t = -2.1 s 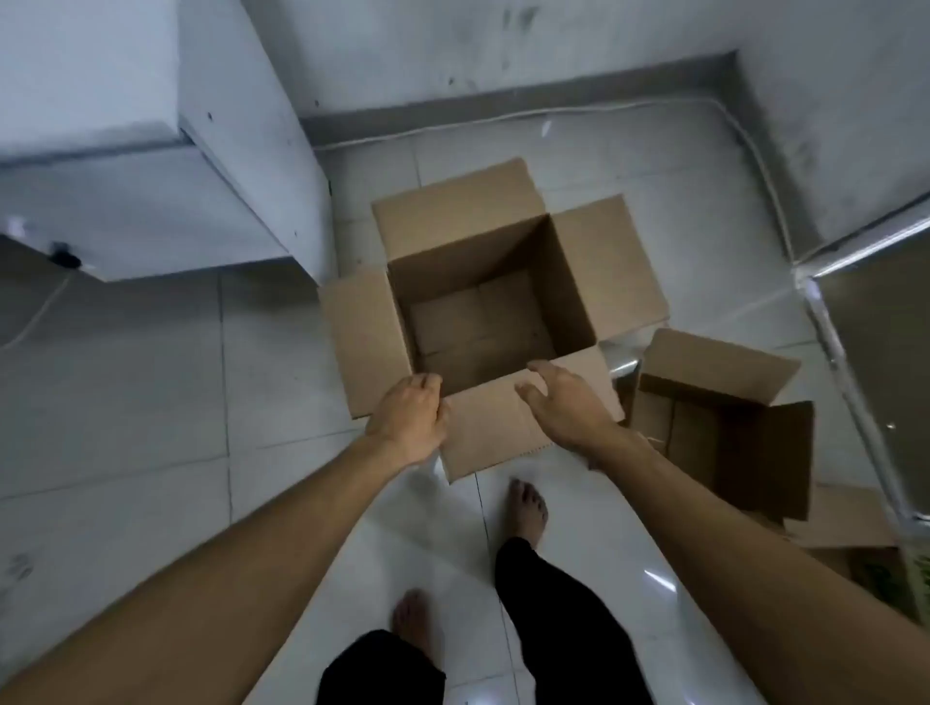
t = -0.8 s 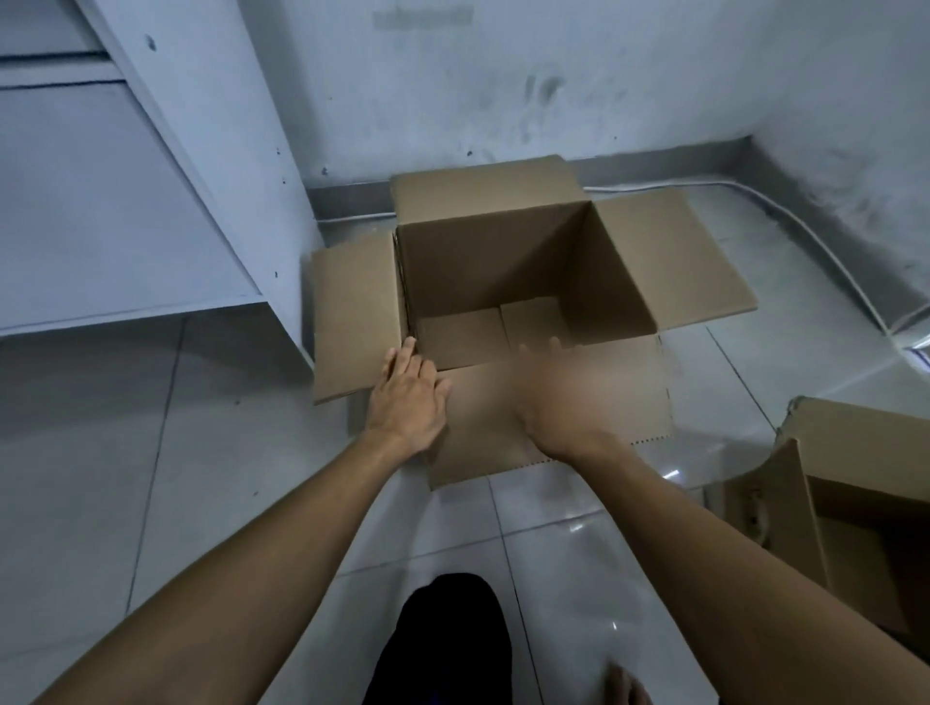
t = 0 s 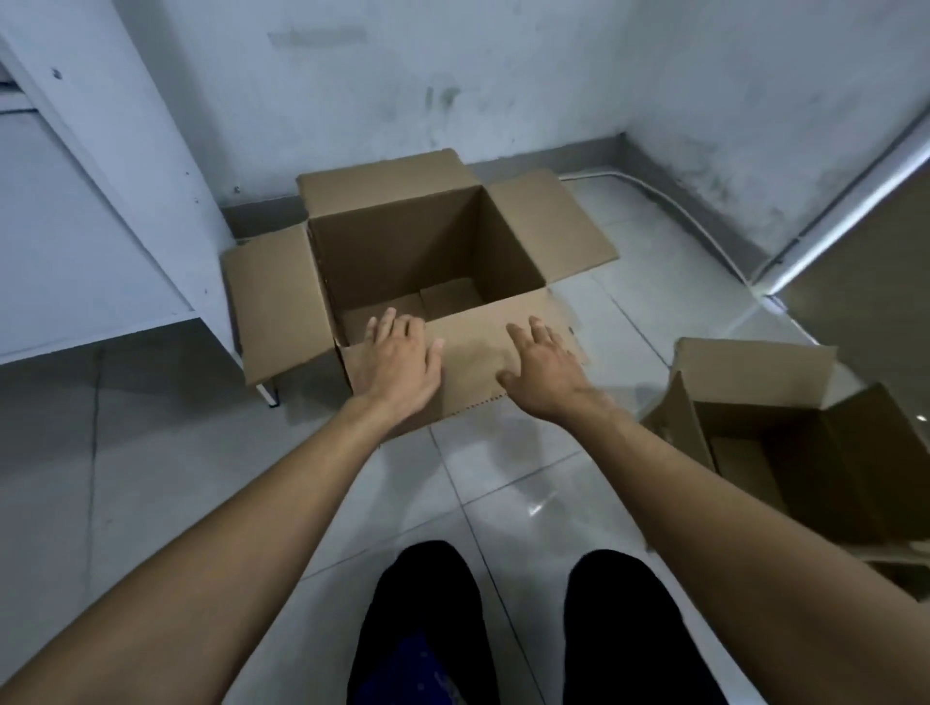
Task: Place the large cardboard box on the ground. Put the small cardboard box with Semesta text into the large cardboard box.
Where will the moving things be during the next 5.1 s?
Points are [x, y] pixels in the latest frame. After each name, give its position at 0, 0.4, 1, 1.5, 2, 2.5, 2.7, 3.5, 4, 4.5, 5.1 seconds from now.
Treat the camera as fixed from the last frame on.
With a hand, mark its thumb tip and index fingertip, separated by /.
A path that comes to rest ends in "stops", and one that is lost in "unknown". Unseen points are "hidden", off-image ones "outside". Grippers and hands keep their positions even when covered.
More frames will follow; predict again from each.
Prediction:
large plain cardboard box: [418, 283] [433, 308] stops
small Semesta printed cardboard box: [904, 574] [904, 574] [904, 574] outside outside outside outside outside outside [724, 288] [447, 223]
left hand: [437, 340]/[419, 330] [657, 425]/[624, 413] outside outside outside outside outside outside outside [584, 250]/[615, 153] [316, 221]/[295, 153]
right hand: [498, 368]/[513, 319] [717, 479]/[727, 444] outside outside outside outside outside outside outside outside [575, 184]/[576, 122]

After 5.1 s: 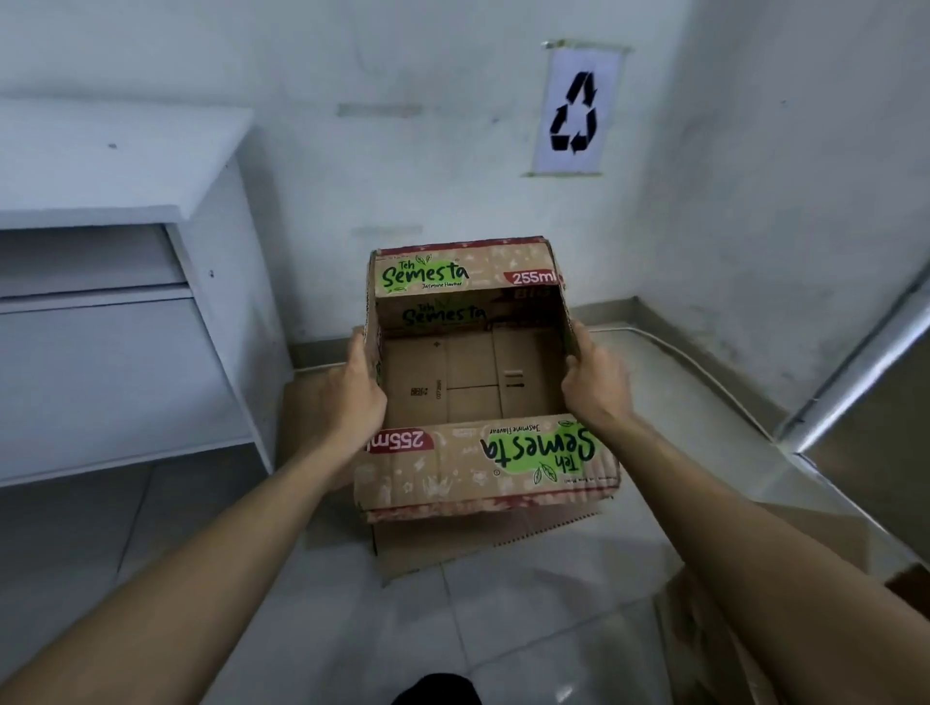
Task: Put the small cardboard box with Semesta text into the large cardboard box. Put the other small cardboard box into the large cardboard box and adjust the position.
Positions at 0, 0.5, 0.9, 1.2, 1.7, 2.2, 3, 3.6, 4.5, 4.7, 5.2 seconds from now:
small Semesta printed cardboard box: [472, 378] [453, 407] [440, 396] [445, 398] [437, 412] stops
small plain cardboard box: [756, 618] [756, 618] [756, 618] [756, 618] [756, 618] [756, 618] [817, 642] [799, 637] [806, 619] [817, 544] [705, 383]
left hand: [366, 379]/[360, 330] [361, 428]/[356, 389] [352, 411]/[340, 367] [351, 406]/[340, 363] [357, 431]/[344, 407] [387, 452]/[366, 426] [661, 622]/[646, 632] [735, 620]/[713, 584] [742, 597]/[746, 530] [736, 529]/[745, 464] [592, 390]/[598, 312]
right hand: [576, 360]/[576, 314] [529, 334]/[523, 310] [519, 332]/[516, 316] [529, 358]/[525, 344] [530, 407]/[523, 367] [519, 425]/[534, 396] outside/[775, 688] [815, 674]/[806, 655] outside outside outside

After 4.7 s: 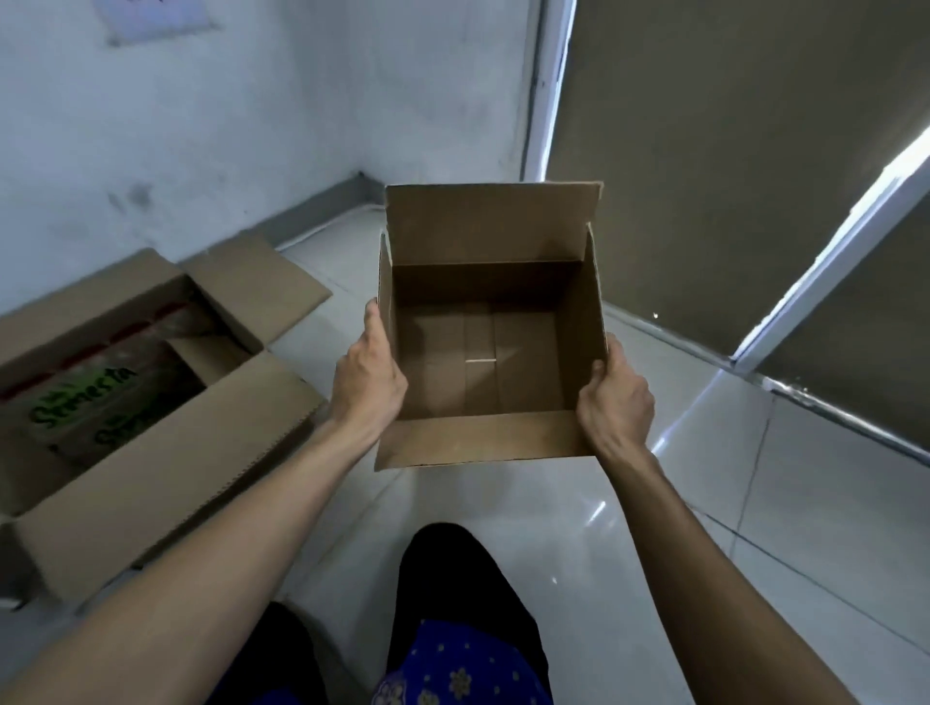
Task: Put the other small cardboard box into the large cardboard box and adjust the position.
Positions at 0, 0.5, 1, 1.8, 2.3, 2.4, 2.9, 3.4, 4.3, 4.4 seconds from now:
large plain cardboard box: [138, 414] [138, 414] [138, 414] [138, 414] [138, 414] [138, 414] [138, 414] [138, 414] [128, 400] [128, 399]
small plain cardboard box: [491, 334] [232, 245] outside outside outside outside [35, 362] [217, 405] stops
left hand: [380, 359]/[364, 298] [68, 295]/outside outside outside outside outside outside [13, 504]/outside [114, 463]/[72, 473] [110, 461]/[67, 468]
right hand: [605, 362]/[606, 330] [445, 259]/[437, 212] [150, 245]/[138, 210] [168, 302]/[168, 288] [175, 262]/[172, 254] [178, 270]/[175, 257] [190, 314]/[186, 297] [223, 357]/[225, 327] [195, 431]/[212, 378] [193, 429]/[212, 375]

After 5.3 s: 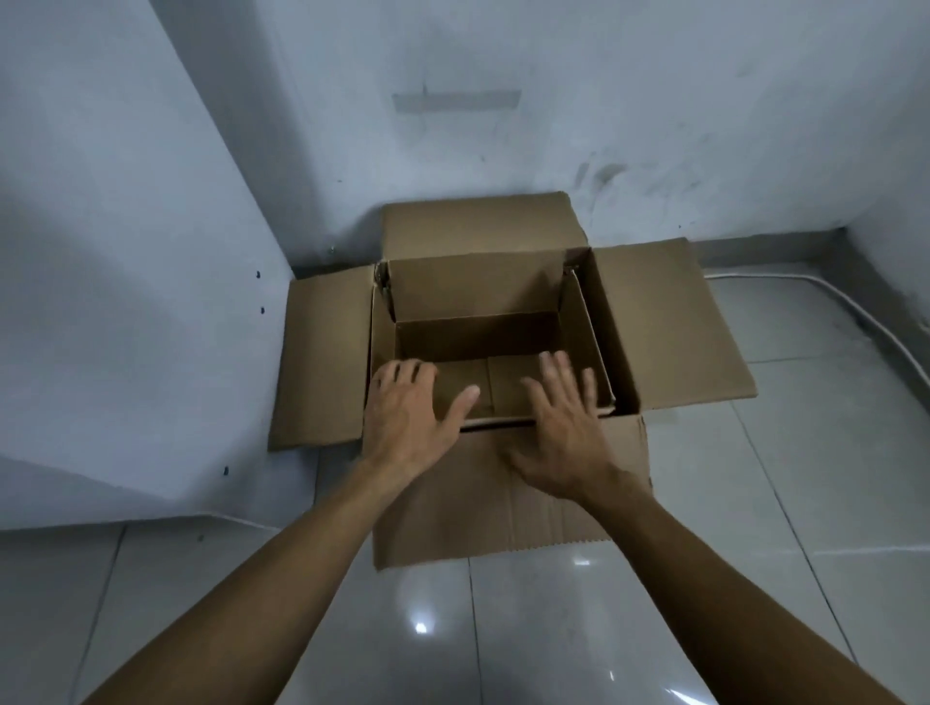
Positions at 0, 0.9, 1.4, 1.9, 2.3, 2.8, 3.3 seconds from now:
large plain cardboard box: [497, 371] [491, 365] [487, 346] [494, 339] [492, 331] [495, 283] [499, 276]
small plain cardboard box: [487, 342] [487, 342] [487, 342] [487, 342] [486, 322] [492, 272] [496, 254]
left hand: [472, 386]/[439, 375] [385, 243]/[383, 224] [386, 227]/[377, 214] [449, 342]/[449, 340] [467, 406]/[446, 390] [470, 349]/[452, 326] [482, 327]/[448, 298]
right hand: [504, 447]/[524, 378] [586, 256]/[588, 215] [576, 243]/[598, 200] [488, 408]/[500, 376] [528, 395]/[557, 364] [532, 333]/[558, 310] [539, 333]/[567, 290]

